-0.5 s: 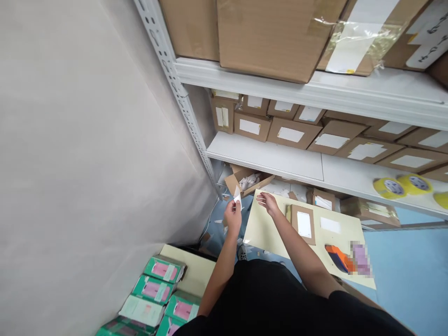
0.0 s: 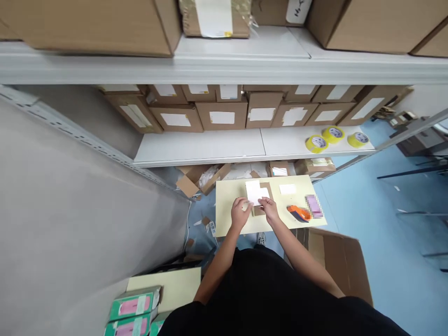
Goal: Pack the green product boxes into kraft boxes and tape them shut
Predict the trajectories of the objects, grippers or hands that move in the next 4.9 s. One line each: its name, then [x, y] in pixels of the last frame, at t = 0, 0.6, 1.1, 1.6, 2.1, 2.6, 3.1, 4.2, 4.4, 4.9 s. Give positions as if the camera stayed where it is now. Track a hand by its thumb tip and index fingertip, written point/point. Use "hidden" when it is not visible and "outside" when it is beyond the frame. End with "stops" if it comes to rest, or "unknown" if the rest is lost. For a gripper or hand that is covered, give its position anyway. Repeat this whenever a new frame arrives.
white adhesive label: [253, 192] [264, 196] [261, 197] [255, 195] hidden hidden hidden hidden hidden hidden
small taped kraft box: [262, 198] [262, 198] [262, 198] [256, 196] [246, 199] [292, 190] [373, 232] hidden hidden hidden
left hand: [253, 205]/[249, 203] [261, 204]/[259, 203] [259, 204]/[257, 203] [258, 201]/[252, 196] [249, 212]/[241, 201] [286, 203]/[278, 186] unknown
right hand: [257, 199]/[258, 200] [269, 202]/[271, 196] [268, 203]/[271, 200] [268, 203]/[265, 201] [251, 211]/[250, 204] [293, 207]/[297, 199] [365, 245]/[366, 242] [351, 206]/[349, 199] [317, 197]/[319, 187] [300, 198]/[300, 186]

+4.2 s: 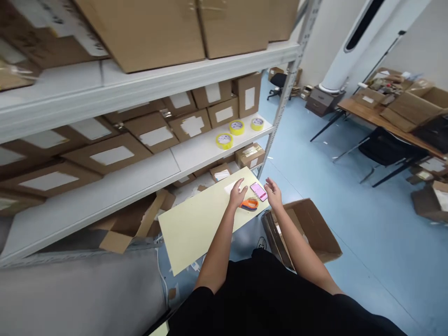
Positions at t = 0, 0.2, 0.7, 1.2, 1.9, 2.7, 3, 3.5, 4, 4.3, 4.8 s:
orange and blue tape dispenser: [250, 203] [250, 203] [250, 203] [246, 203] [238, 198] [199, 209] [196, 210] [208, 205] [231, 196] [228, 193] [204, 197]
left hand: [246, 186]/[245, 178] [221, 192]/[218, 184] [203, 199]/[199, 193] [224, 216]/[220, 212] [220, 208]/[219, 204] [188, 208]/[193, 209] [184, 208]/[191, 209] [196, 204]/[200, 204] [218, 191]/[221, 191] [213, 187]/[218, 186] [184, 192]/[190, 189]
right hand: [265, 185]/[266, 178] [234, 191]/[236, 181] [225, 199]/[223, 187] [250, 209]/[249, 205] [241, 206]/[240, 198] [206, 217]/[207, 209] [202, 218]/[205, 211] [213, 213]/[214, 206] [234, 205]/[232, 199] [231, 201]/[229, 195] [209, 205]/[210, 199]

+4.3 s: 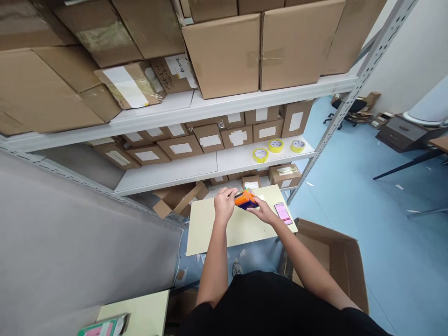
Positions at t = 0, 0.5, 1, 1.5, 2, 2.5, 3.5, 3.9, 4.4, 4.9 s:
orange and blue tape dispenser: [246, 200] [227, 195] [228, 199] [232, 178] [238, 160] stops
left hand: [236, 190]/[240, 191] [213, 186]/[218, 186] [197, 179]/[203, 179] [193, 172]/[170, 161] [194, 173]/[187, 164] [194, 189]/[194, 181] outside outside outside outside
right hand: [247, 209]/[247, 203] [228, 204]/[231, 200] [225, 205]/[229, 203] [230, 184]/[233, 183] [238, 162]/[237, 159] [227, 173]/[225, 165] [123, 324]/[109, 324] outside outside outside

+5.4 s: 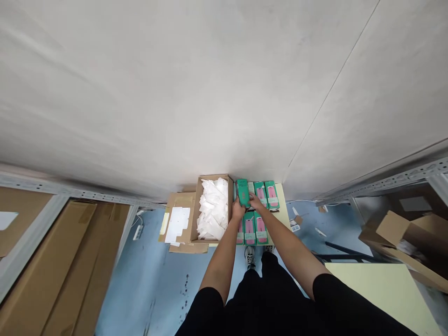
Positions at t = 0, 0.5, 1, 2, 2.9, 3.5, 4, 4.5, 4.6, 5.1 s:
green product box: [243, 191] [247, 191] [295, 211] outside outside outside outside outside outside outside
left hand: [243, 206]/[238, 194] [246, 207]/[242, 194] [286, 229]/[288, 213] outside [414, 334]/[407, 328] [411, 335]/outside outside outside outside outside
right hand: [246, 203]/[245, 194] [252, 205]/[252, 192] [294, 232]/[300, 216] unknown

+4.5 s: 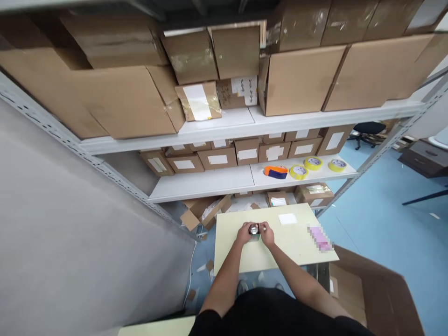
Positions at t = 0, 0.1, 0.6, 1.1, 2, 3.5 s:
pink tumbler with steel rim: [254, 230] [254, 230] [254, 226] [260, 213] [258, 210] [260, 202]
left hand: [251, 236]/[256, 225] [254, 235]/[257, 224] [255, 235]/[257, 222] [257, 237]/[257, 222] [257, 207]/[238, 186] [262, 195]/[242, 179]
right hand: [262, 225]/[260, 225] [263, 225]/[260, 226] [255, 232]/[258, 227] [261, 212]/[265, 204] [260, 212]/[257, 194] [261, 216]/[268, 191]

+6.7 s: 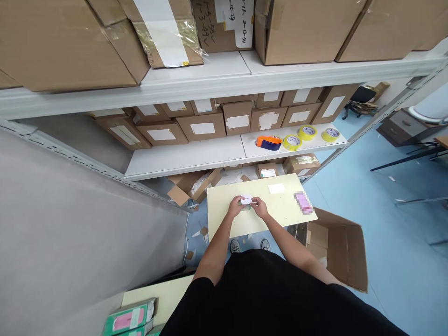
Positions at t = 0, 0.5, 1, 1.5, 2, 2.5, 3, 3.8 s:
orange and blue tape dispenser: [268, 143] [268, 143] [268, 143] [268, 143] [265, 143] [258, 144] [255, 181] hidden
green product box: [246, 203] [245, 200] [216, 195] [212, 194] stops
left hand: [245, 206]/[245, 199] [242, 203]/[239, 195] [214, 195]/[210, 190] [228, 180]/[223, 173] [237, 185]/[234, 175] [238, 199]/[233, 189] [240, 200]/[236, 190] [257, 204]/[253, 196]

